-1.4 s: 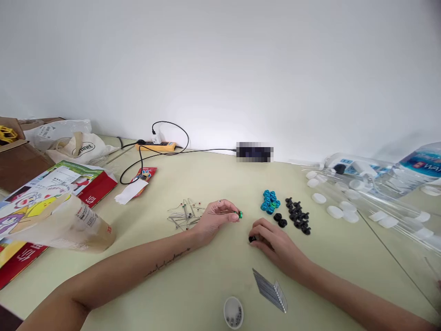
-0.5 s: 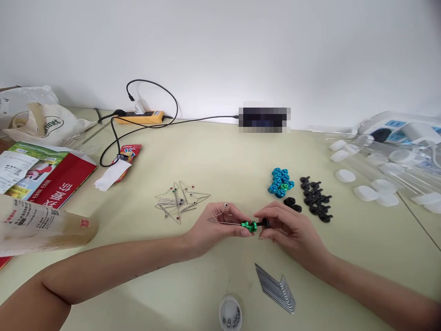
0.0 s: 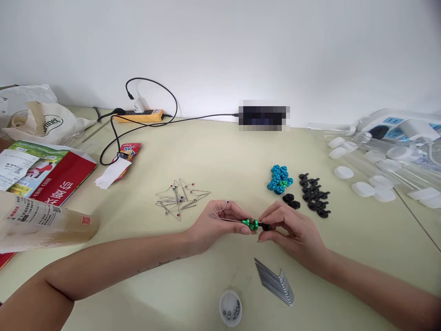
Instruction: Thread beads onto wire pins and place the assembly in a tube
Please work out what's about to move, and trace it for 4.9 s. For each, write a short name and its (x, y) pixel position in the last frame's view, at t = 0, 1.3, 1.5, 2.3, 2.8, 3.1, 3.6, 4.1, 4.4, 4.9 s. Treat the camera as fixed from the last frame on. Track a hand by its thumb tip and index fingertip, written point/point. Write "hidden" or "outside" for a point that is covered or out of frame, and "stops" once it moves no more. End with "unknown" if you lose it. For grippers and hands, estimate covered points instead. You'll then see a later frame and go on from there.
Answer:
green spool piece with wire pins: (252, 224) (248, 220) (249, 223) (249, 223) (251, 226) (247, 215) (245, 210) (248, 220) (249, 217) (245, 211)
black flanged plastic stem: (265, 226) (265, 220) (267, 224) (264, 226) (265, 228) (261, 216) (259, 213) (262, 223) (262, 220) (257, 213)
left hand: (252, 233)/(249, 223) (248, 226)/(246, 216) (249, 229)/(248, 219) (250, 232)/(247, 220) (252, 235)/(250, 222) (248, 222)/(245, 213) (245, 215)/(242, 208) (249, 226)/(247, 216) (249, 224)/(245, 213) (245, 215)/(243, 207)
right hand: (259, 235)/(265, 230) (272, 227)/(265, 217) (271, 230)/(265, 224) (269, 231)/(262, 225) (271, 220)/(260, 214) (280, 218)/(261, 206) (282, 222)/(260, 209) (265, 231)/(261, 224) (267, 225)/(260, 222) (268, 226)/(258, 209)

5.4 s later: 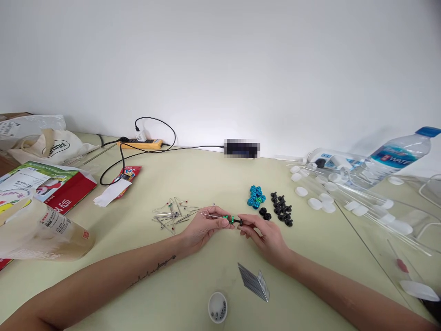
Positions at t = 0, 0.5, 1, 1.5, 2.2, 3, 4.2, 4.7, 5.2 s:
small white cup of beads: (218, 307) (218, 307) hidden hidden (217, 306) (224, 279) stops
right hand: (246, 227)/(238, 219) (245, 227)/(237, 219) (244, 230)/(239, 222) (252, 231)/(244, 215) outside (217, 297)/(211, 267) (239, 220)/(234, 218) (239, 222)/(234, 219) (239, 221)/(239, 226)

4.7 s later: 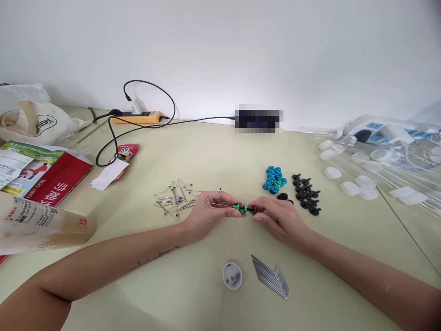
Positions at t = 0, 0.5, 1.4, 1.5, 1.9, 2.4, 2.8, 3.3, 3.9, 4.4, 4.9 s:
black flanged plastic stem: (252, 210) (252, 212) (255, 216) (257, 218) (257, 218) (254, 212) (255, 212) (256, 214) (254, 212) (255, 210) (254, 207)
left hand: (241, 213)/(238, 205) (243, 216)/(241, 207) (245, 222)/(243, 210) (246, 223)/(244, 211) (246, 222)/(243, 211) (245, 218)/(243, 209) (243, 212)/(244, 206) (244, 216)/(245, 207) (244, 214)/(244, 207) (244, 215)/(244, 206) (242, 211)/(243, 203)
right hand: (255, 214)/(249, 209) (256, 213)/(254, 217) (257, 221)/(257, 220) (260, 223)/(259, 223) (257, 222)/(258, 221) (256, 218)/(255, 216) (257, 215)/(254, 213) (257, 217)/(257, 219) (256, 215)/(254, 214) (255, 215)/(254, 213) (259, 210)/(258, 213)

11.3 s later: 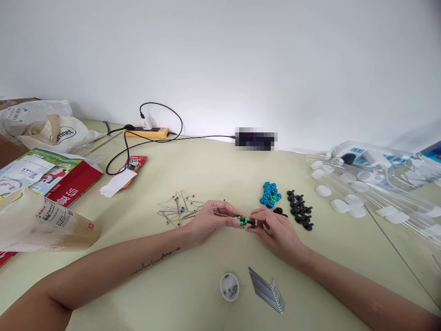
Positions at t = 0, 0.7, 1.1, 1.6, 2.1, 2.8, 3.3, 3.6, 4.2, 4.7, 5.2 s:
right hand: (252, 226)/(251, 223) (254, 226)/(252, 224) (254, 224)/(251, 223) (256, 223)/(251, 223) (254, 224)/(252, 223) (253, 225)/(256, 228) (251, 226)/(251, 223) (251, 227)/(250, 223) (251, 229)/(252, 225) (253, 224)/(250, 218) (262, 226)/(250, 219)

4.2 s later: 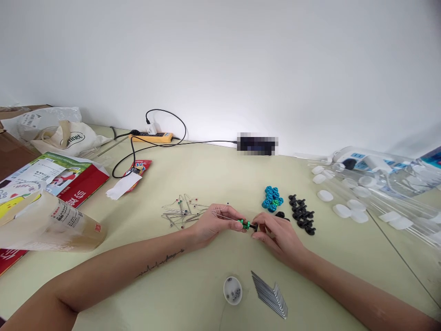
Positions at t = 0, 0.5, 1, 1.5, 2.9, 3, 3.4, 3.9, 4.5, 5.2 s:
right hand: (254, 233)/(254, 229) (255, 228)/(253, 222) (264, 230)/(253, 223) (264, 229)/(251, 223) (254, 229)/(251, 221) (255, 228)/(251, 223) (255, 228)/(251, 222) (255, 227)/(250, 221) (256, 230)/(255, 234) (257, 233)/(256, 236)

